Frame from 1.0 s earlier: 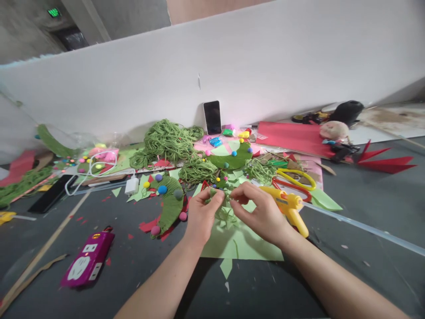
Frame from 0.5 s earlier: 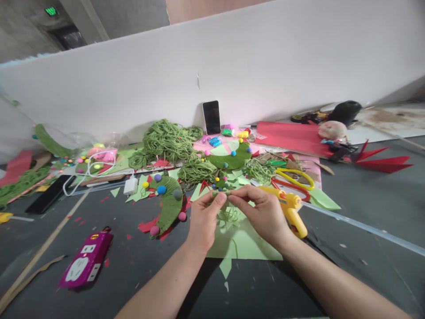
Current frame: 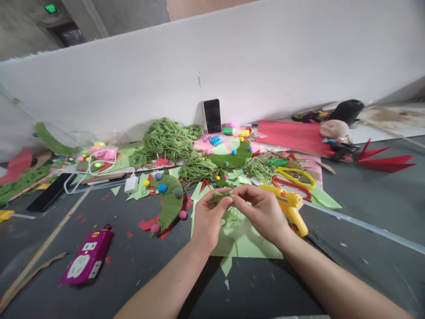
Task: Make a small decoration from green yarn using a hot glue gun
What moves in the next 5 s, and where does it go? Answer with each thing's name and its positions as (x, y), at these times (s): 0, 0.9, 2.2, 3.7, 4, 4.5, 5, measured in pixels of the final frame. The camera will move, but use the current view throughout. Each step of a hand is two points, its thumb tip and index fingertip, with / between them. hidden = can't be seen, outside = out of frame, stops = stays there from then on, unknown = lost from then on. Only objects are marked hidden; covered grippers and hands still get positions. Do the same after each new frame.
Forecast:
small green yarn-wrapped piece with trailing yarn: (221, 195) (210, 192) (212, 197) (213, 200) (213, 200) (210, 198) (208, 193)
yellow hot glue gun: (287, 201) (287, 201) (276, 239) (275, 244) (275, 244) (282, 238) (297, 185)
left hand: (232, 197)/(229, 192) (219, 188)/(220, 194) (226, 193)/(226, 202) (229, 195)/(227, 202) (229, 195)/(227, 200) (224, 193)/(226, 197) (220, 189)/(221, 191)
right hand: (231, 196)/(231, 201) (231, 204)/(224, 203) (259, 251)/(257, 243) (257, 250)/(263, 260) (261, 249)/(262, 257) (261, 246)/(259, 239) (284, 197)/(279, 191)

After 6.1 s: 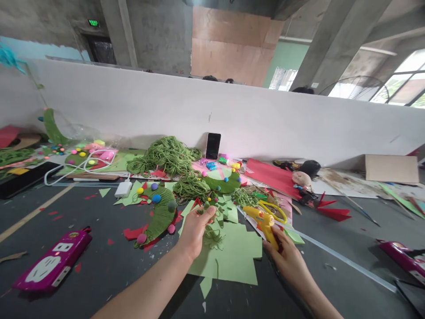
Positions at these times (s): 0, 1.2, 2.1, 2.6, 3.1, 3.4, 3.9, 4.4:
right hand: (265, 241)/(268, 228) (240, 223)/(235, 219) (218, 213)/(216, 215) (221, 216)/(215, 214) (215, 211)/(215, 213) (221, 218)/(215, 214) (225, 212)/(217, 211) (226, 211)/(219, 212)

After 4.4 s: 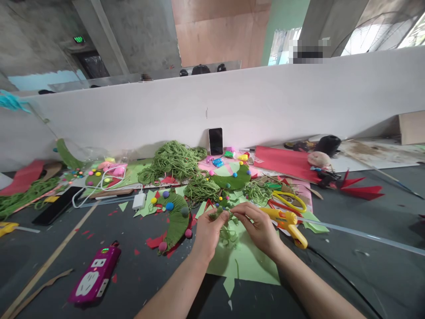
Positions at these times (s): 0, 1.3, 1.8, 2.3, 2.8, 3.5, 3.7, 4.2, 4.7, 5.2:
right hand: (237, 213)/(231, 215) (233, 216)/(229, 215) (232, 215)/(230, 215) (231, 216)/(230, 215) (230, 216)/(227, 215) (231, 217)/(232, 218) (231, 218)/(228, 217) (230, 219)/(227, 219) (233, 223)/(232, 230) (235, 218)/(231, 222)

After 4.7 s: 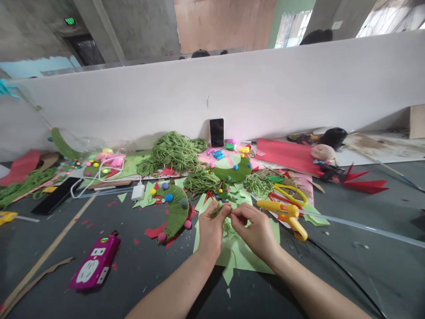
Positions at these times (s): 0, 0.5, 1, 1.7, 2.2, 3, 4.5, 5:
right hand: (233, 215)/(232, 222) (235, 210)/(231, 214) (236, 211)/(236, 215) (236, 212)/(232, 213) (239, 207)/(231, 208) (237, 208)/(231, 206) (236, 209)/(233, 204) (239, 209)/(235, 205)

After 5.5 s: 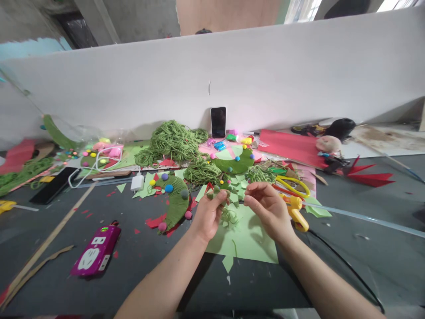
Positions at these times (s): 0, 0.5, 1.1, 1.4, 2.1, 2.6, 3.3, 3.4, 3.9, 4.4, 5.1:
small green yarn-wrapped piece with trailing yarn: (215, 192) (219, 195) (222, 198) (223, 198) (224, 199) (221, 199) (218, 198) (217, 198) (220, 198) (216, 195) (224, 196)
left hand: (228, 191)/(227, 195) (231, 193)/(231, 197) (234, 196)/(234, 198) (235, 197)/(235, 199) (236, 198)/(237, 201) (232, 198)/(235, 195) (228, 195)/(228, 195) (225, 194)/(225, 193) (230, 195)/(229, 195) (227, 193)/(226, 194) (234, 196)/(237, 202)
right hand: (246, 196)/(249, 190) (248, 191)/(253, 213) (238, 199)/(234, 198) (241, 200)/(237, 200) (240, 201)/(238, 201) (236, 201)/(236, 200) (231, 204)/(229, 203) (230, 206)/(227, 206) (232, 199)/(231, 204) (238, 199)/(233, 197) (236, 199)/(233, 198)

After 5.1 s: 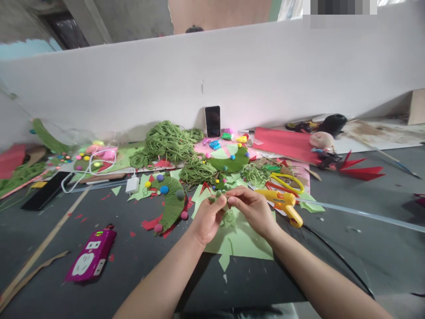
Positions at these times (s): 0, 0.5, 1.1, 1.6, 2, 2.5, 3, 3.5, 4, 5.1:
small green yarn-wrapped piece with trailing yarn: (218, 196) (219, 197) (228, 199) (221, 195) (224, 191) (222, 190) (225, 188) (222, 194) (224, 197) (221, 194)
left hand: (227, 195)/(230, 201) (230, 197)/(230, 201) (225, 194)/(229, 195) (226, 194)/(228, 189) (216, 189)/(218, 187) (210, 186)/(212, 194) (222, 192)/(226, 188) (228, 196)/(227, 194) (230, 197)/(229, 196) (226, 194)/(223, 193)
right hand: (229, 198)/(227, 197) (228, 195)/(227, 194) (229, 206)/(231, 194) (229, 195)/(230, 200) (238, 189)/(240, 198) (239, 188)/(242, 197) (236, 192)/(237, 201) (231, 195)/(233, 205) (229, 202)/(236, 207) (230, 199)/(231, 200)

